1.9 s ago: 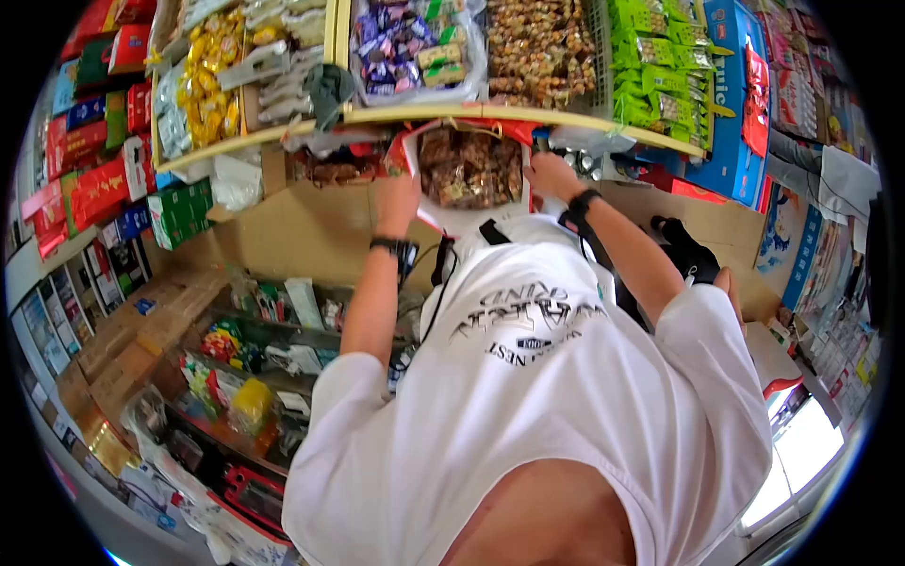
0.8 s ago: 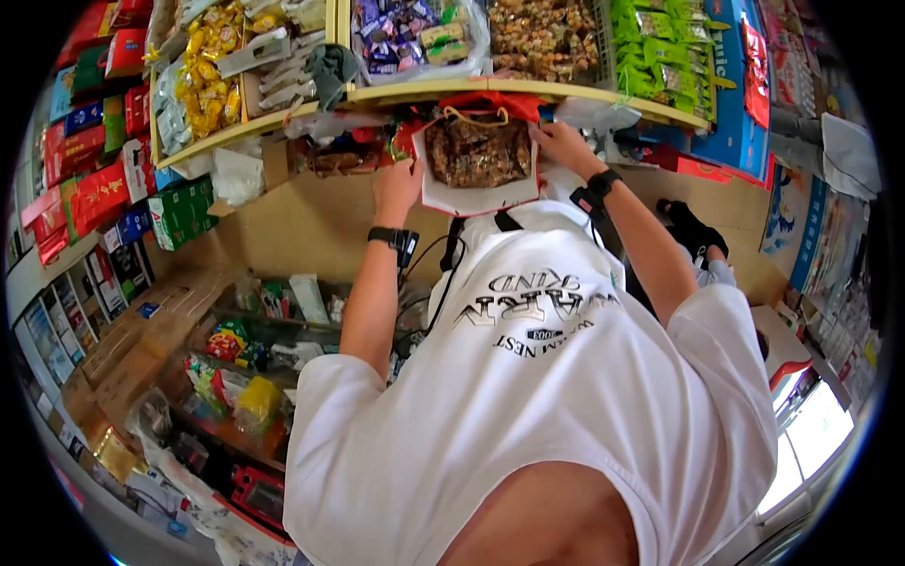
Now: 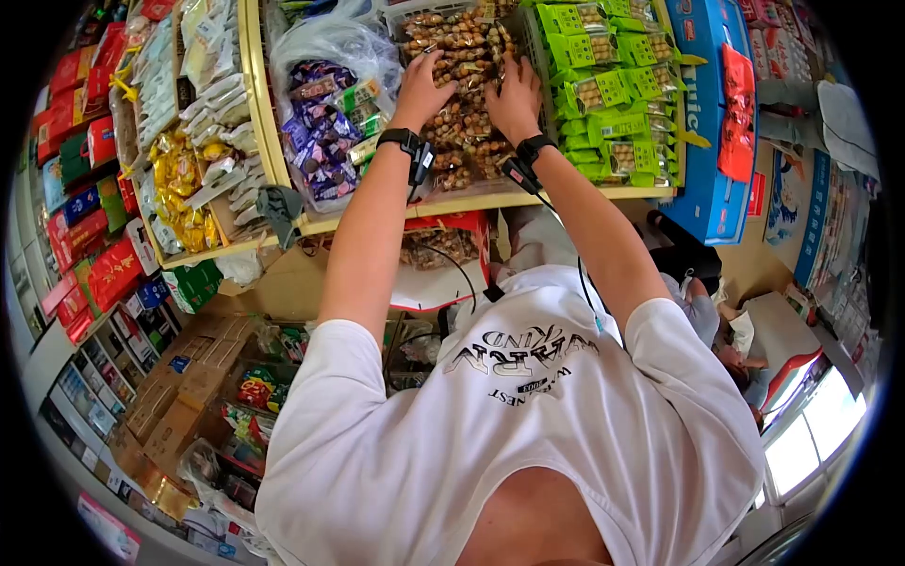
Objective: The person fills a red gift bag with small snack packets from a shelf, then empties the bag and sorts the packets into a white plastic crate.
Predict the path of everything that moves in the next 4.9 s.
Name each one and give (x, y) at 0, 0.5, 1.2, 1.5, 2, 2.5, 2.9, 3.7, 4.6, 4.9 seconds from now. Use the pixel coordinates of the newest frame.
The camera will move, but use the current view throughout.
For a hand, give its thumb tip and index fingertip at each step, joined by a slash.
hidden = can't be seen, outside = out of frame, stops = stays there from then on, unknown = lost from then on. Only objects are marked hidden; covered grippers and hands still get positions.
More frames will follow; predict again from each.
bunch of clear nut snack packets: hidden hidden hidden (441, 87) (383, 249) hidden hidden hidden hidden hidden
left hand: (454, 78)/(440, 49) (451, 83)/(429, 38) (449, 101)/(440, 54) (449, 92)/(440, 49) (382, 264)/(354, 209) (417, 208)/(417, 179) (446, 153)/(458, 115) (431, 137)/(439, 111) (366, 274)/(361, 260) (402, 254)/(406, 243)
right hand: (491, 81)/(507, 53) (485, 79)/(499, 60) (481, 111)/(483, 93) (477, 125)/(480, 94) (480, 143)/(472, 93) (493, 144)/(472, 99) (494, 138)/(471, 101) (502, 132)/(468, 104) (446, 250)/(436, 233) (489, 201)/(489, 187)

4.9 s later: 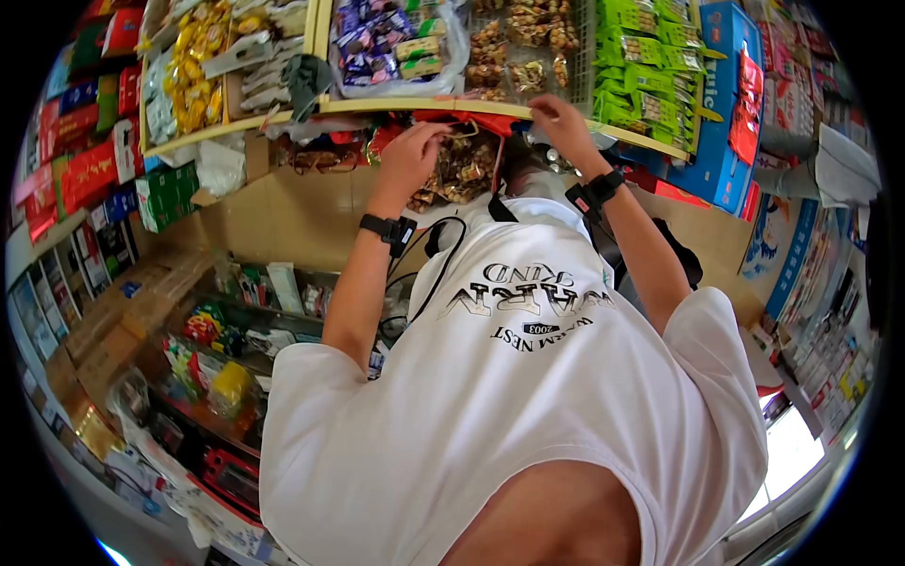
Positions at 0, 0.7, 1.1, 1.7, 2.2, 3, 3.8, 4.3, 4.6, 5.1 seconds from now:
bunch of clear nut snack packets: hidden (493, 47) (490, 47) (433, 43) (421, 177) hidden hidden hidden hidden hidden
small bunch of clear nut snack packets: hidden (525, 74) (525, 67) (514, 74) (454, 160) hidden hidden hidden hidden hidden
clear nut snack packet: hidden (489, 97) (489, 97) (489, 97) (489, 97) (505, 91) (499, 74) (437, 174) hidden hidden
left hand: (437, 134)/(444, 125) (491, 70)/(505, 43) (491, 69)/(503, 49) (454, 63)/(433, 26) (413, 194)/(404, 167) (527, 84)/(522, 76) (495, 67)/(507, 51) (428, 179)/(434, 161) (458, 136)/(466, 129) (528, 38)/outside
right hand: (531, 111)/(532, 101) (533, 78)/(517, 60) (536, 78)/(520, 57) (509, 95)/(519, 47) (455, 167)/(443, 139) (562, 106)/(558, 100) (525, 97)/(520, 95) (516, 104)/(512, 97) (515, 93)/(514, 84) (544, 27)/(570, 2)

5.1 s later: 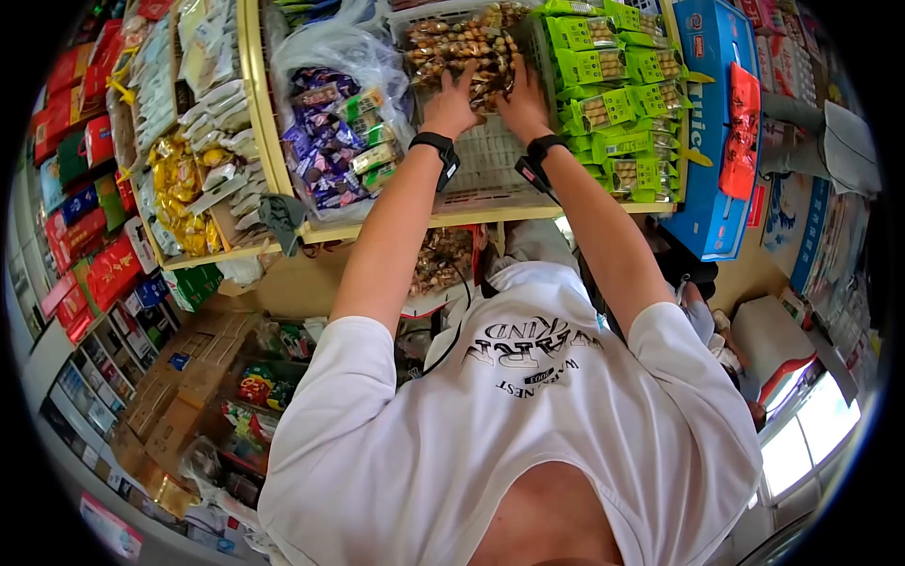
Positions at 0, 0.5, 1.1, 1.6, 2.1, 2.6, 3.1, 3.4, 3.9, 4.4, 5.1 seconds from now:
bunch of clear nut snack packets: (474, 82) (476, 79) (472, 81) (396, 164) (366, 284) (398, 279) (404, 289) hidden hidden hidden hidden
clear nut snack packet: hidden hidden hidden hidden (507, 106) (514, 149) (409, 289) hidden hidden hidden hidden
left hand: (481, 116)/(471, 61) (487, 101)/(473, 55) (487, 107)/(468, 54) (414, 185)/(364, 146) (386, 297)/(339, 273) (392, 293)/(368, 272) (380, 291)/(380, 279) (400, 290)/(396, 280) (386, 247)/(387, 238) (446, 56)/(430, 21) (443, 59)/(418, 20)
right hand: (497, 94)/(519, 53) (491, 82)/(498, 40) (501, 80)/(497, 43) (492, 76)/(490, 40) (513, 66)/(505, 50) (516, 111)/(516, 101) (409, 275)/(407, 266) (475, 123)/(477, 106) (460, 69)/(482, 26) (472, 66)/(467, 18) (481, 52)/(460, 17)

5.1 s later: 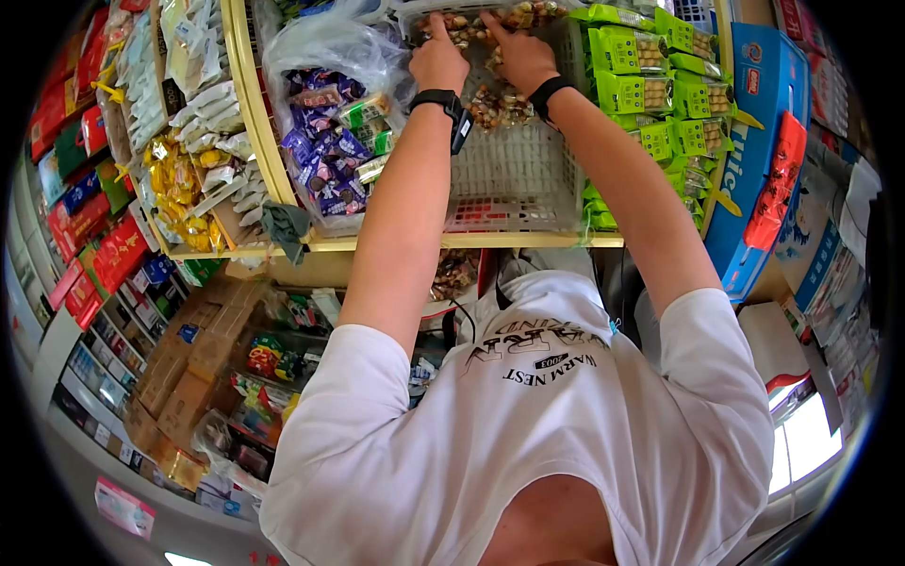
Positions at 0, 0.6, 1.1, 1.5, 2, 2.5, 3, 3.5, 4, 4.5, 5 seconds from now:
bunch of clear nut snack packets: (450, 31) (455, 38) (339, 174) (419, 276) (420, 252) (425, 266) hidden hidden hidden hidden hidden
bunch of clear nut snack packets: (515, 28) (515, 25) (499, 80) (451, 254) (445, 255) (451, 258) hidden hidden hidden hidden hidden
clear nut snack packet: (488, 109) (488, 109) (488, 109) (488, 109) (488, 109) (488, 109) (488, 109) (501, 107) (429, 81) (336, 269) (420, 299)
clear nut snack packet: hidden hidden (537, 128) (537, 128) (537, 128) (537, 128) (529, 139) (519, 131) (527, 89) (528, 56) (546, 29)
clear nut snack packet: hidden hidden (547, 49) (547, 49) (547, 49) (547, 49) (547, 49) (547, 49) (547, 49) (547, 45) (541, 29)
left hand: (460, 56)/(432, 10) (457, 61)/(435, 16) (352, 223)/(280, 193) (410, 319)/(370, 292) (424, 305)/(376, 271) (427, 310)/(423, 292) (398, 297)/(399, 284) (505, 114)/(507, 89) (444, 81)/(422, 59) (339, 267)/(322, 260) (429, 313)/(422, 289)
right hand: (505, 49)/(482, 7) (505, 47)/(480, 12) (488, 108)/(474, 62) (432, 312)/(421, 258) (458, 301)/(434, 283) (468, 300)/(450, 287) (506, 163)/(519, 126) (502, 136)/(542, 107) (519, 76)/(532, 57) (518, 42)/(520, 52) (523, 25)/(517, 27)

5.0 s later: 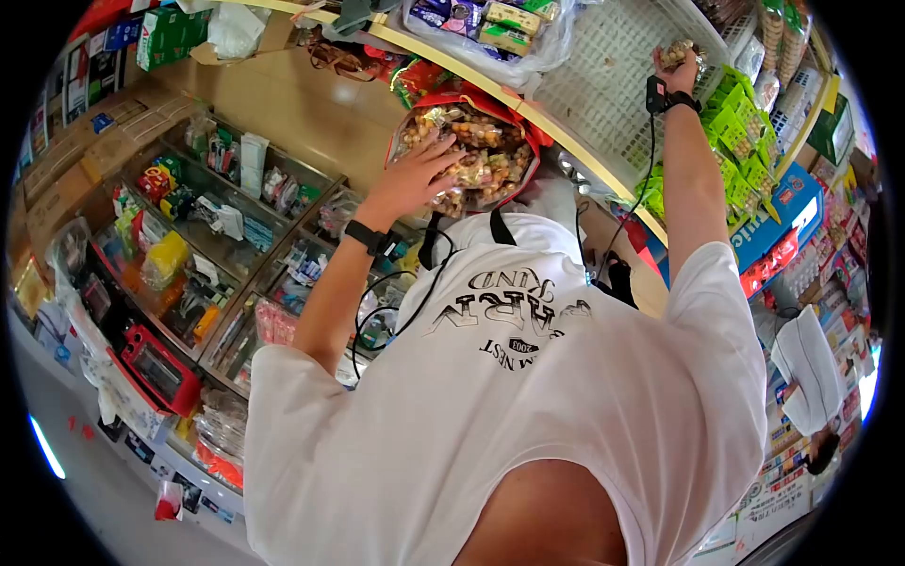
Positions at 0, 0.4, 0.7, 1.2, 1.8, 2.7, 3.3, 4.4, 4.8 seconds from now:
dark gray-green cloth: (361, 11) (361, 11) (361, 11) (361, 11) (361, 11) (361, 11) (361, 11) outside outside
clear nut snack packet: (673, 58) (646, 86) (463, 142) hidden hidden hidden hidden hidden hidden
clear nut snack packet: (686, 55) (664, 78) (468, 146) hidden hidden hidden hidden hidden hidden
left hand: (452, 179)/(461, 150) (429, 149)/(436, 126) (418, 142)/(427, 124) (468, 126)/(477, 118) (467, 187)/(472, 169) (486, 143)/(484, 135) outside outside outside
right hand: (682, 43)/(674, 40) (649, 69)/(642, 63) (478, 192)/(462, 163) (554, 166)/(556, 152) (678, 69)/(695, 78) (688, 63)/(695, 77) (679, 83)/(689, 87) (595, 100)/(598, 95) (610, 126)/(616, 122)

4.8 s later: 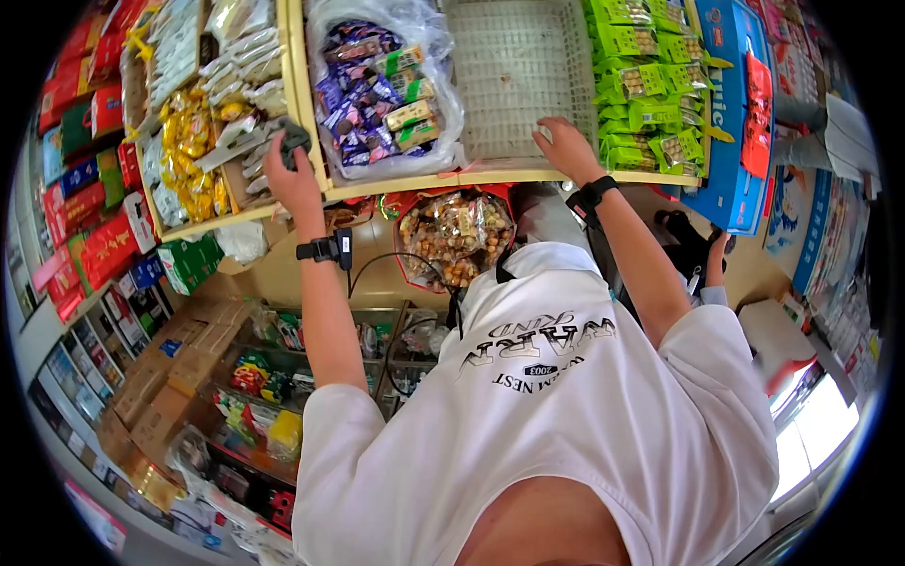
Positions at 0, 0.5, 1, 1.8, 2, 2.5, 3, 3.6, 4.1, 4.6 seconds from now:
dark gray-green cloth: (294, 141) (525, 14) (532, 18) (526, 17) (526, 17) (526, 17) (526, 17) (539, 74) (540, 73) (537, 52)
left hand: (304, 137)/(290, 121) (521, 17)/(527, 1) (531, 26)/(534, 5) (526, 43)/(519, 42) (524, 48)/(518, 46) (427, 21)/(422, 32) (520, 21)/(523, 3) (528, 75)/(544, 78) (529, 64)/(545, 66) (536, 69)/(551, 66)
right hand: (536, 133)/(540, 123) (568, 75)/(568, 49) (573, 66)/(571, 29) (570, 69)/(556, 35) (564, 73)/(550, 40) (563, 73)/(553, 51) (566, 73)/(555, 56) (564, 74)/(554, 53) (567, 75)/(561, 64) (568, 74)/(564, 60)

